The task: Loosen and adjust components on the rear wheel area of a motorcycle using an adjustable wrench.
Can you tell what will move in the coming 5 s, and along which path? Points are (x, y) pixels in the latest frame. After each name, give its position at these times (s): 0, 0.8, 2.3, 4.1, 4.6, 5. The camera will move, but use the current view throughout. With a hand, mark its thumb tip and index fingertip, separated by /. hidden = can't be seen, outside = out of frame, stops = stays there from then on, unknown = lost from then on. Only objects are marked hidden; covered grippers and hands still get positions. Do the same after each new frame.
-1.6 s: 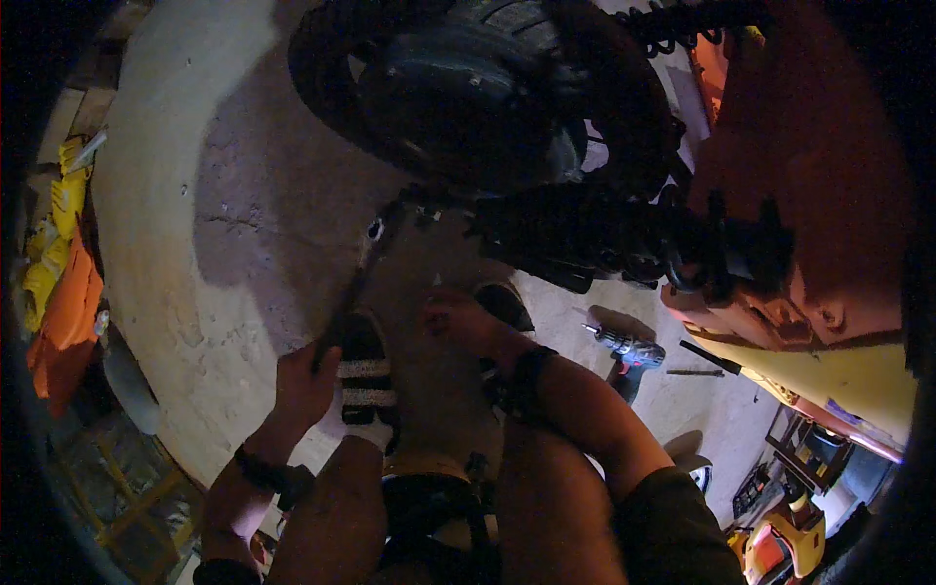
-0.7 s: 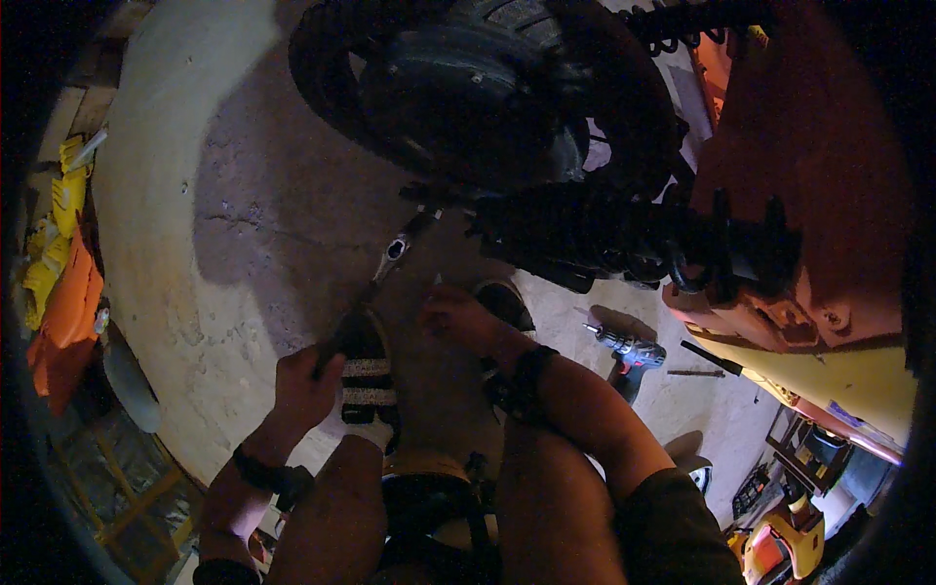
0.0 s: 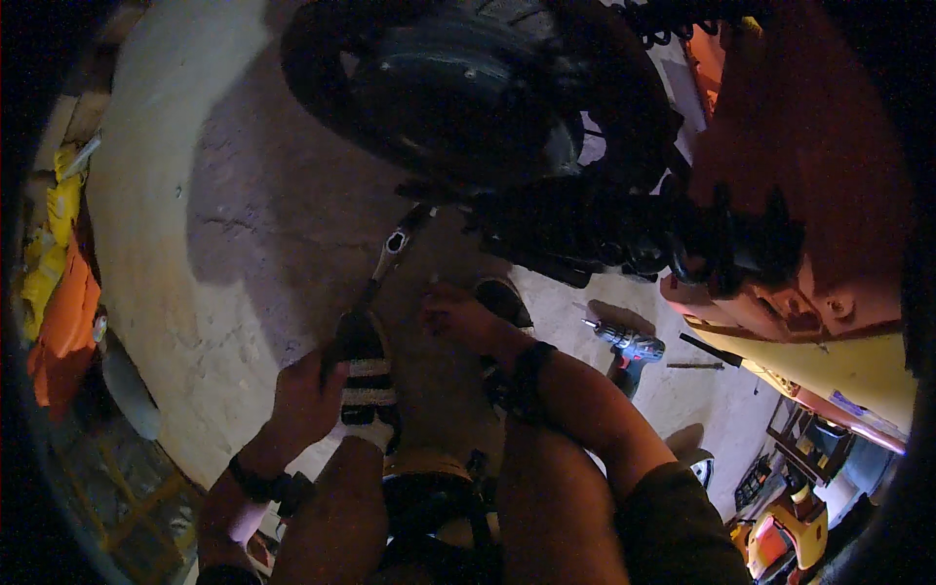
adjustable wrench with dark handle: (367, 294) (391, 296) (425, 311) (422, 296) (420, 294) (423, 303)
left hand: (341, 366)/(336, 352) (374, 361)/(358, 344) (428, 367)/(394, 313) (416, 342)/(409, 315) (410, 352)/(404, 315) (419, 355)/(411, 342)
right hand: (429, 322)/(415, 306) (418, 328)/(408, 317) (415, 330)/(394, 315) (423, 261)/(413, 299) (398, 263)/(377, 282) (401, 266)/(383, 285)

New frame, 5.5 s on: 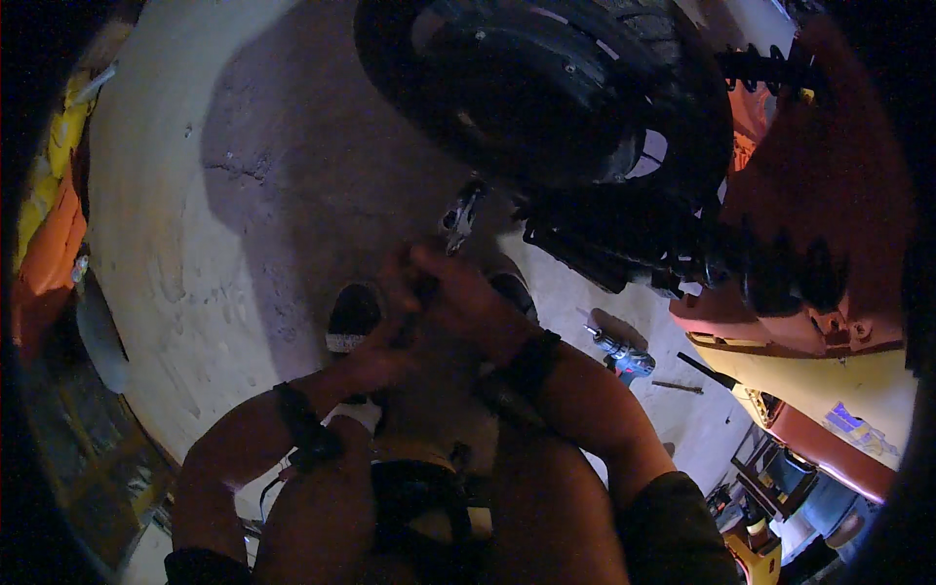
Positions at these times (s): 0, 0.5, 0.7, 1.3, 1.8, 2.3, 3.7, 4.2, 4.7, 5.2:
adjustable wrench with dark handle: (429, 282) (450, 293) (447, 301) (449, 338) (454, 343) (442, 322) (401, 317) (400, 310) (431, 319) (404, 310)
left hand: (417, 358)/(431, 336) (426, 409)/(432, 412) (433, 425)/(443, 429) (402, 449)/(484, 453) (409, 450)/(494, 482) (451, 433)/(457, 393) (386, 448)/(424, 436) (399, 453)/(387, 441) (438, 476)/(426, 470) (387, 462)/(376, 447)
right hand: (418, 248)/(395, 273) (447, 229)/(434, 272) (442, 226)/(434, 274) (436, 215)/(436, 260) (445, 221)/(430, 266) (422, 249)/(425, 290) (388, 257)/(380, 276) (388, 273)/(386, 284) (403, 267)/(400, 290) (386, 257)/(381, 271)

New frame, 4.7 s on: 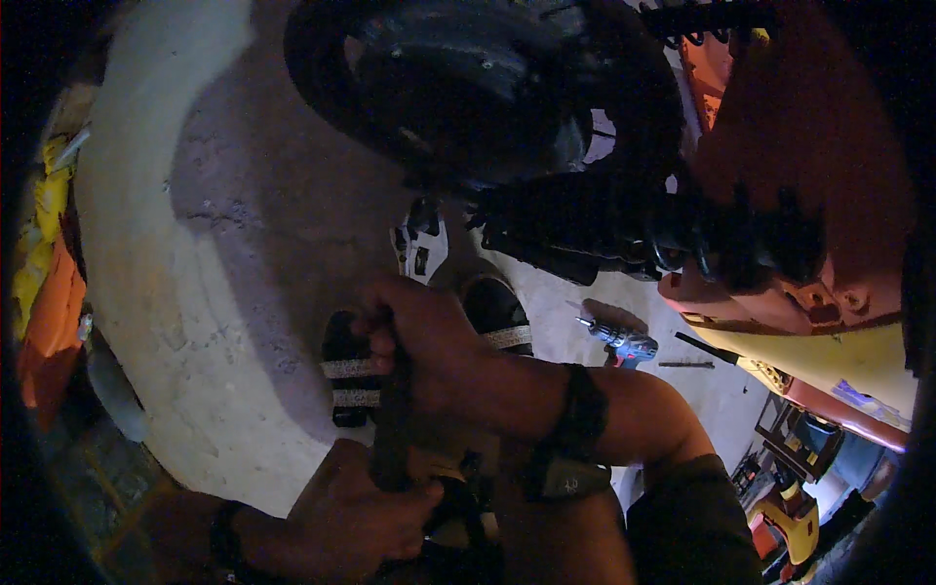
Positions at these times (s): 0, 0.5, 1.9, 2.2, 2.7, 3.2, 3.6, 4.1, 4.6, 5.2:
adjustable wrench with dark handle: (401, 339) (377, 334) (377, 328) (357, 326) (371, 330) (387, 331) (400, 334) (422, 338) (424, 333) (431, 316)
left hand: (430, 492)/(419, 487) (380, 482)/(370, 469) (363, 461)/(359, 429) (332, 452)/(337, 427) (359, 454)/(366, 428) (388, 464)/(384, 445) (444, 463)/(428, 435) (450, 447)/(461, 458) (451, 402)/(430, 363) (437, 377)/(429, 362)
right hand: (366, 293)/(367, 315) (353, 284)/(351, 298) (367, 283)/(369, 297) (344, 276)/(346, 290) (353, 275)/(352, 301) (370, 273)/(366, 305) (379, 270)/(390, 303) (405, 262)/(392, 307) (381, 292)/(404, 293) (393, 291)/(415, 304)

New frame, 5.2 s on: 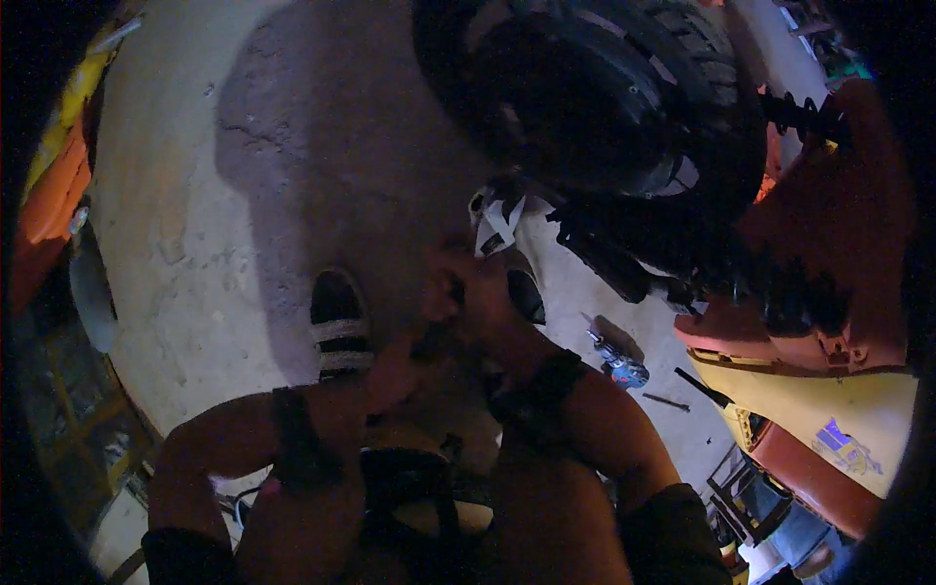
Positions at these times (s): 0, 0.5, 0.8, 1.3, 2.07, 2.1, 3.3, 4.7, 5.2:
adjustable wrench with dark handle: (459, 292) (471, 294) (465, 291) (408, 225) (417, 269) (418, 268) (413, 286) (410, 258) (431, 301)
left hand: (448, 355)/(440, 337) (447, 374)/(452, 377) (449, 375)/(448, 361) (389, 316)/(383, 314) (356, 351)/(347, 316) (357, 351)/(347, 316) (362, 363)/(375, 363) (352, 347)/(342, 330) (412, 396)/(408, 390)
right hand: (431, 258)/(449, 277) (441, 232)/(463, 243) (434, 256)/(446, 265) (415, 140)/(406, 179) (432, 219)/(407, 225) (433, 218)/(408, 225) (445, 197)/(428, 224) (396, 218)/(386, 218) (416, 233)/(416, 254)

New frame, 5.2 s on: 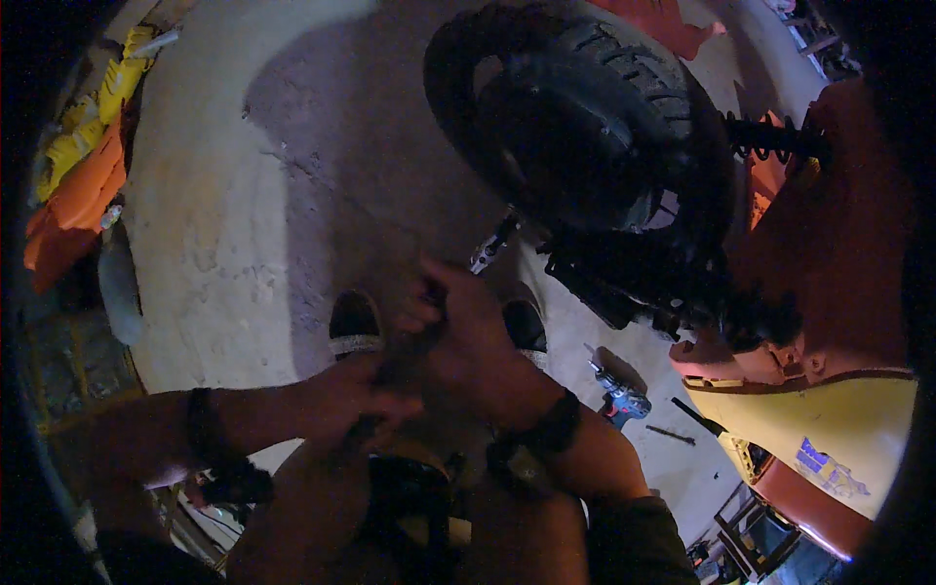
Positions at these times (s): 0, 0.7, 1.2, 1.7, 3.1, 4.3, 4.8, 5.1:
adjustable wrench with dark handle: (433, 322) (468, 338) (460, 316) (452, 298) (429, 308) (436, 303) stops
left hand: (411, 404)/(410, 400) (474, 432)/(472, 433) (459, 371)/(451, 352) (443, 344)/(434, 324) (393, 376)/(400, 366) (404, 379)/(409, 366) stops
right hand: (423, 263)/(422, 281) (456, 297)/(445, 313) (447, 280)/(440, 278) (432, 268)/(443, 275) (396, 295)/(395, 277) (414, 281)/(417, 262) (422, 275)/(421, 266) (423, 276)/(421, 266)

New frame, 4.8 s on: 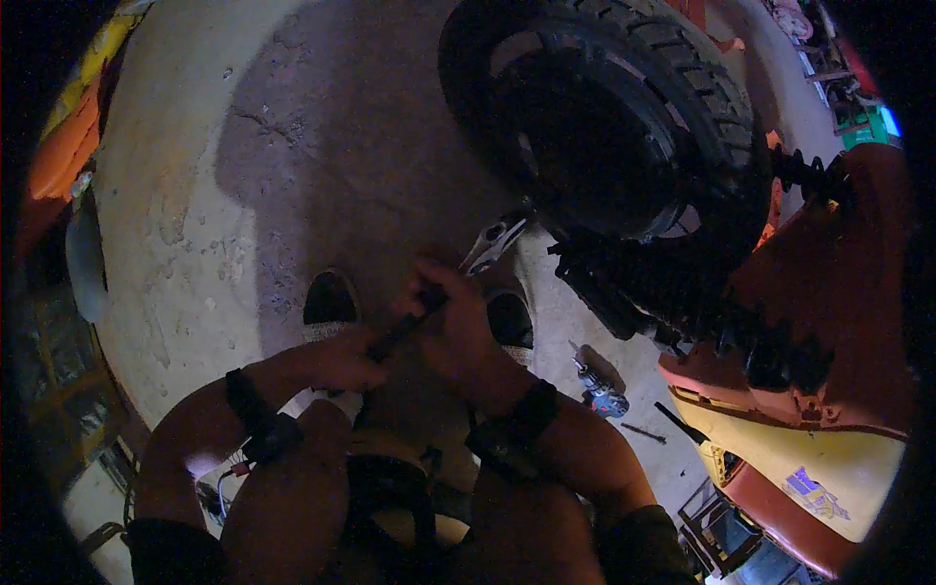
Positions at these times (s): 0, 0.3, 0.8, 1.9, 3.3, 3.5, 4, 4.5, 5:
adjustable wrench with dark handle: (434, 297) (436, 295) (444, 303) (447, 294) (414, 265) (401, 243) (419, 269) (410, 256) (430, 281)
left hand: (387, 374)/(396, 351) (391, 379)/(398, 359) (414, 389)/(407, 385) (424, 361)/(422, 337) (363, 316)/(359, 293) (328, 294)/(315, 273) (360, 335)/(365, 328) (345, 315)/(343, 281) (386, 356)/(388, 347)
right hand: (421, 264)/(419, 253) (422, 265)/(420, 254) (429, 260)/(430, 254) (433, 249)/(438, 256) (424, 217)/(418, 230) (407, 207)/(402, 218) (425, 226)/(421, 245) (427, 209)/(427, 221) (441, 233)/(442, 240)

